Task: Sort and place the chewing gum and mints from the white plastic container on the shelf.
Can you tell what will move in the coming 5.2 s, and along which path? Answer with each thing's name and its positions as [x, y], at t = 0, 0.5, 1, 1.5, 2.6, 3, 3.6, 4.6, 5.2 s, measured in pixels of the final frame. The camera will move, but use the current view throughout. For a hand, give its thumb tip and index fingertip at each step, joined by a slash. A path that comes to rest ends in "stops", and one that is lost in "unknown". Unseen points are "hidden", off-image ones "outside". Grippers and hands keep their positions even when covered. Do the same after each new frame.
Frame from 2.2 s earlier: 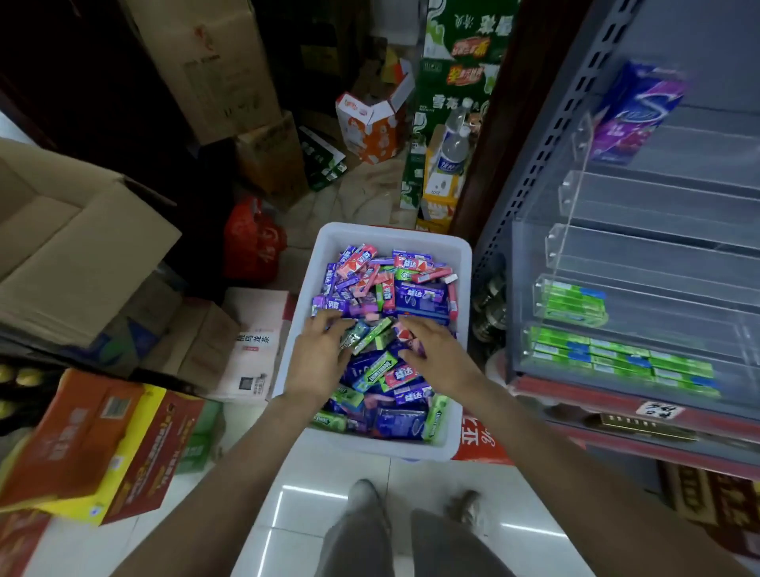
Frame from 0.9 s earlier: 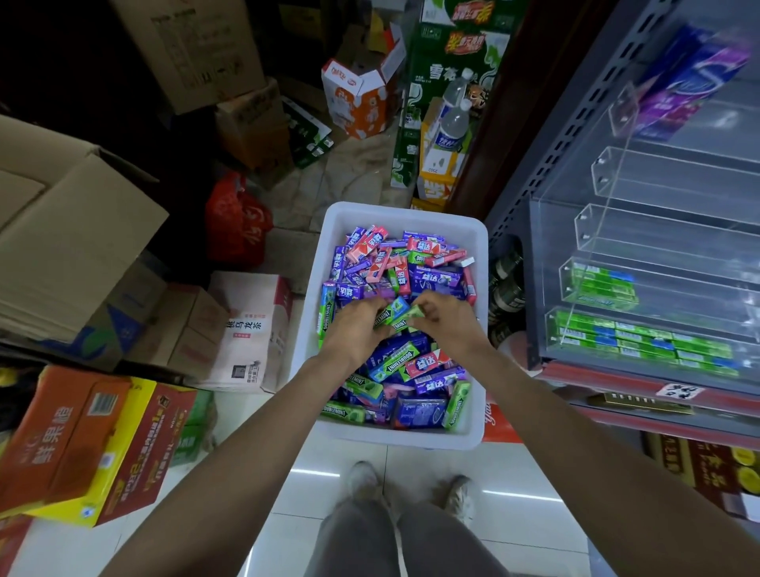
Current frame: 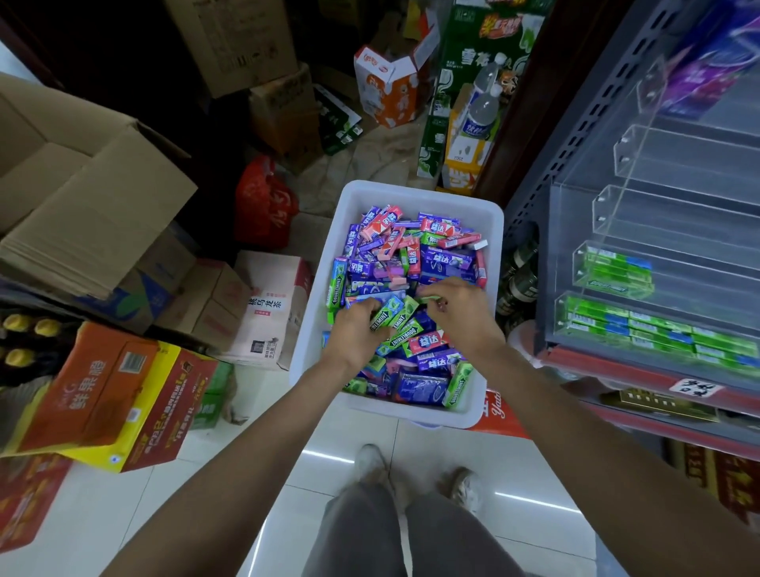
green gum pack with blue end: [387, 312] [390, 322] [379, 333] [334, 326] [639, 233] [630, 239] [608, 248] [632, 263] [616, 264]
green Doublemint gum pack: [404, 314] [409, 320] [399, 333] [354, 322] [673, 223] [661, 230] [638, 239] [665, 258] [649, 264]
green Doublemint gum pack: [400, 337] [407, 339] [414, 335] [379, 333] [697, 231] [686, 237] [665, 247] [702, 285] [689, 293]
green gum pack with blue end: hidden [447, 314] [423, 330] [401, 344] outside [699, 299] [690, 299] [694, 306] [694, 306]
left hand: [393, 328]/[378, 307] [396, 332]/[380, 308] [395, 341]/[387, 339] [351, 332]/[350, 336] [651, 236]/[666, 247] [645, 241]/[654, 250] [644, 255]/[609, 255] [663, 275]/[640, 272] [642, 275]/[605, 276]
right hand: [433, 300]/[421, 291] [466, 325]/[452, 309] [431, 330]/[424, 313] [431, 328]/[422, 315] [757, 255]/outside [682, 299]/[666, 287] [684, 304]/[669, 274] [732, 289]/[721, 285] [698, 302]/[679, 280]

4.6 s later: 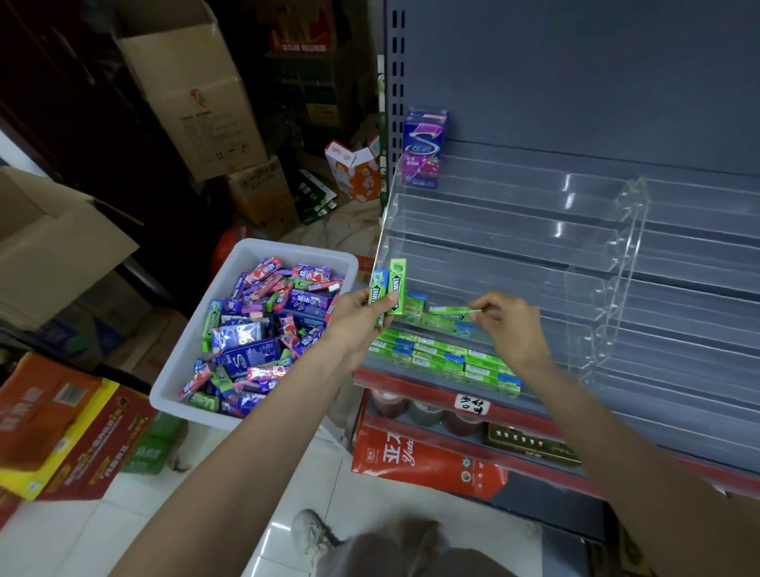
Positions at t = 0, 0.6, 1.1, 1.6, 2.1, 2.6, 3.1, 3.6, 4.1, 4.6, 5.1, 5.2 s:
green gum pack with blue end: [378, 290] [376, 293] [384, 291] [428, 297] [398, 276] [406, 284] [446, 291] [456, 300] [451, 305] [460, 297] [460, 301] [456, 302]
green Doublemint gum pack: [397, 285] [394, 292] [405, 294] [452, 304] [469, 298] [447, 310] [454, 309] stops
left hand: [396, 299]/[394, 299] [388, 300]/[378, 304] [399, 301]/[395, 295] [438, 311]/[436, 302] [407, 277]/[410, 284] [403, 295]/[407, 286] [423, 292]/[433, 280] [435, 294]/[448, 281] [422, 298]/[431, 287] [431, 291]/[440, 281] [420, 304]/[436, 292] [407, 323]/[426, 308]
right hand: [472, 313]/[467, 310] [448, 324]/[446, 309] [444, 325]/[448, 303] [459, 300]/[456, 275] [483, 303]/[482, 295] [486, 327]/[461, 303] [467, 320]/[469, 298] [475, 315]/[476, 298] [475, 314]/[473, 305] [477, 312]/[480, 296] [478, 305]/[472, 299] [479, 304]/[472, 299]

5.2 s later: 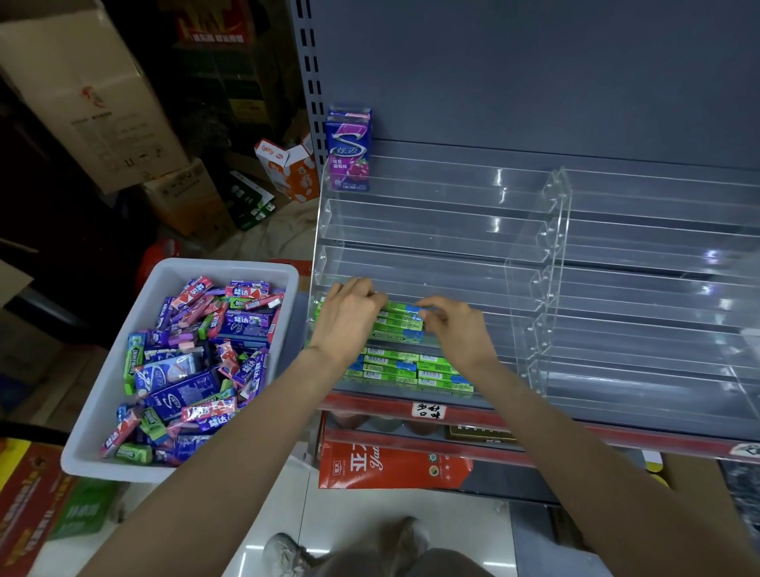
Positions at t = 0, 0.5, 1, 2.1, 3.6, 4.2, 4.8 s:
left hand: [355, 336]/[372, 317] [362, 322]/[380, 301] [343, 342]/[379, 315] [343, 336]/[390, 303] [344, 334]/[392, 302] [363, 336]/[385, 302] [373, 323]/[383, 299]
right hand: [425, 308]/[417, 304] [423, 309]/[419, 299] [422, 310]/[421, 305] [412, 338]/[413, 314] [468, 328]/[446, 308] [408, 336]/[415, 304] [401, 332]/[405, 306]

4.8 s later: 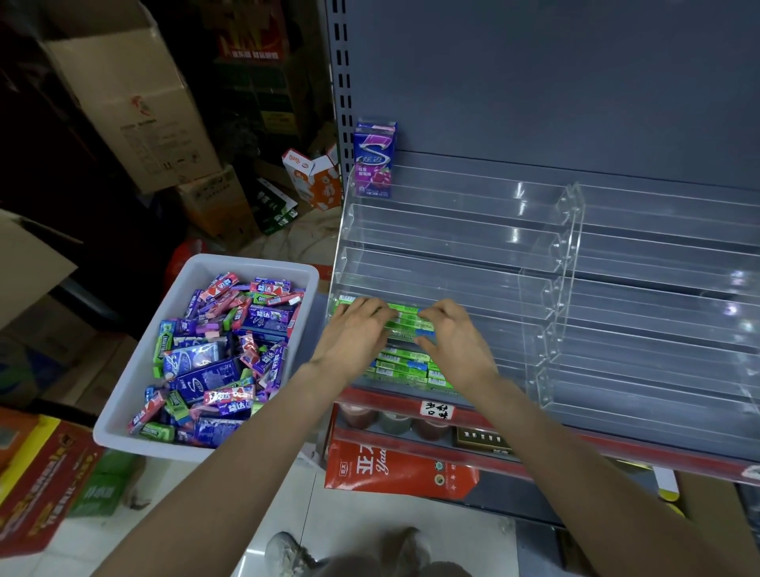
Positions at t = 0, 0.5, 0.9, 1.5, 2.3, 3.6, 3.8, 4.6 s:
purple Extra gum pack: hidden hidden hidden hidden hidden [230, 276] [195, 273] [297, 304]
purple Extra gum pack: hidden hidden hidden hidden hidden [223, 284] [206, 282] [302, 305]
purple Extra gum pack: hidden hidden hidden hidden hidden [210, 301] [208, 295] [290, 300]
purple Extra gum pack: hidden hidden hidden hidden hidden [205, 286] [198, 280] [277, 288]
left hand: [388, 321]/[399, 300] [205, 333]/[213, 319] [195, 316]/[207, 294] [197, 296]/[204, 276] [209, 282]/[216, 279] [206, 287]/[209, 294] [201, 279]/[210, 290] [294, 287]/[297, 282]
right hand: [414, 331]/[419, 307] [275, 332]/[272, 319] [240, 326]/[254, 297] [276, 312]/[269, 296] [271, 281]/[278, 278] [230, 287]/[251, 290] [207, 287]/[206, 292] [312, 307]/[308, 292]

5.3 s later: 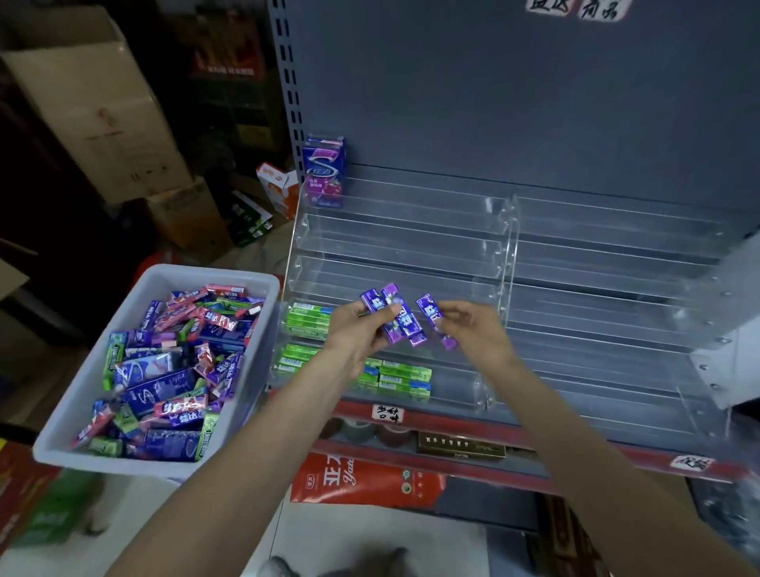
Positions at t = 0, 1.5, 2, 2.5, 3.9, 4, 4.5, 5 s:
purple Extra gum pack: [436, 321] [409, 349] stops
purple Extra gum pack: [395, 300] [353, 307] [397, 303] [430, 316] [411, 340] stops
purple Extra gum pack: [408, 324] [365, 331] [385, 322] [378, 319] [384, 316] [392, 307] [413, 331] [407, 327]
purple Extra gum pack: [380, 314] [338, 323] [361, 316] [352, 315] [359, 313] [363, 313] [359, 315] [365, 311]
left hand: [401, 308]/[397, 305] [358, 314]/[352, 312] [384, 310]/[379, 302] [374, 306]/[367, 302] [380, 305]/[374, 302] [383, 304]/[379, 302] [365, 311]/[363, 305] [368, 311]/[363, 301]
right hand: [436, 321]/[430, 307] [393, 326]/[391, 317] [398, 325]/[403, 315] [420, 310]/[426, 293] [388, 332]/[386, 315] [399, 327]/[397, 312] [433, 330]/[422, 326] [427, 324]/[417, 318]

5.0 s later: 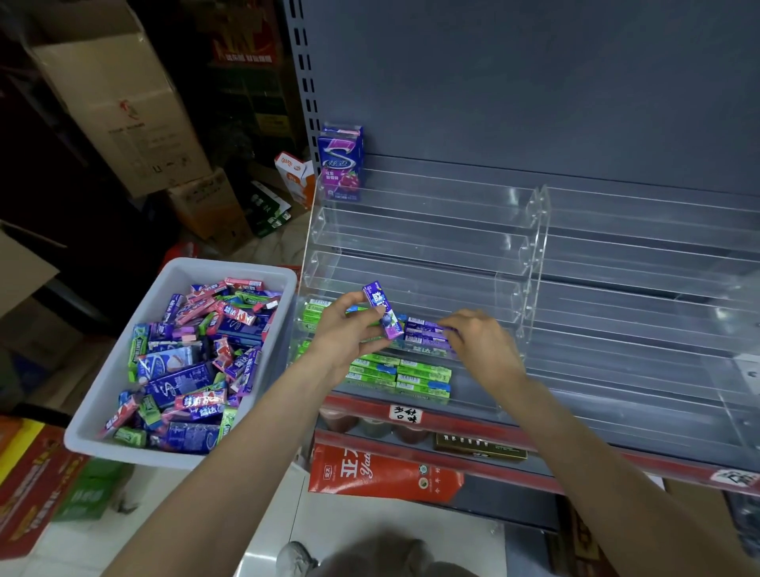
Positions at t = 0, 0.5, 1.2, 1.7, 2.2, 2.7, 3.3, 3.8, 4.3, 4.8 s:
purple Extra gum pack: [382, 309] [435, 302] [446, 320] [434, 321] [435, 323] stops
light blue gum box: [166, 362] [166, 362] [166, 362] [166, 362] [166, 362] [166, 362] [166, 362] [168, 361] [169, 360] [129, 335]
dark blue gum box: [179, 383] [179, 383] [179, 383] [179, 383] [179, 383] [179, 383] [179, 383] [179, 383] [179, 383] [174, 355]
left hand: [386, 310]/[381, 300] [408, 311]/[407, 300] [404, 345]/[420, 316] [403, 345]/[420, 318] [410, 346]/[432, 312] [404, 338]/[412, 307] [347, 330]/[353, 308] [156, 339]/[167, 325] [153, 362]/[161, 341] [123, 343]/[120, 334]
right hand: [448, 324]/[437, 317] [450, 320]/[447, 306] [471, 325]/[463, 315] [465, 356]/[453, 316] [462, 334]/[458, 315] [450, 340]/[454, 317] [382, 330]/[381, 308] [211, 334]/[220, 316] [186, 372]/[199, 349] [184, 352]/[192, 342]

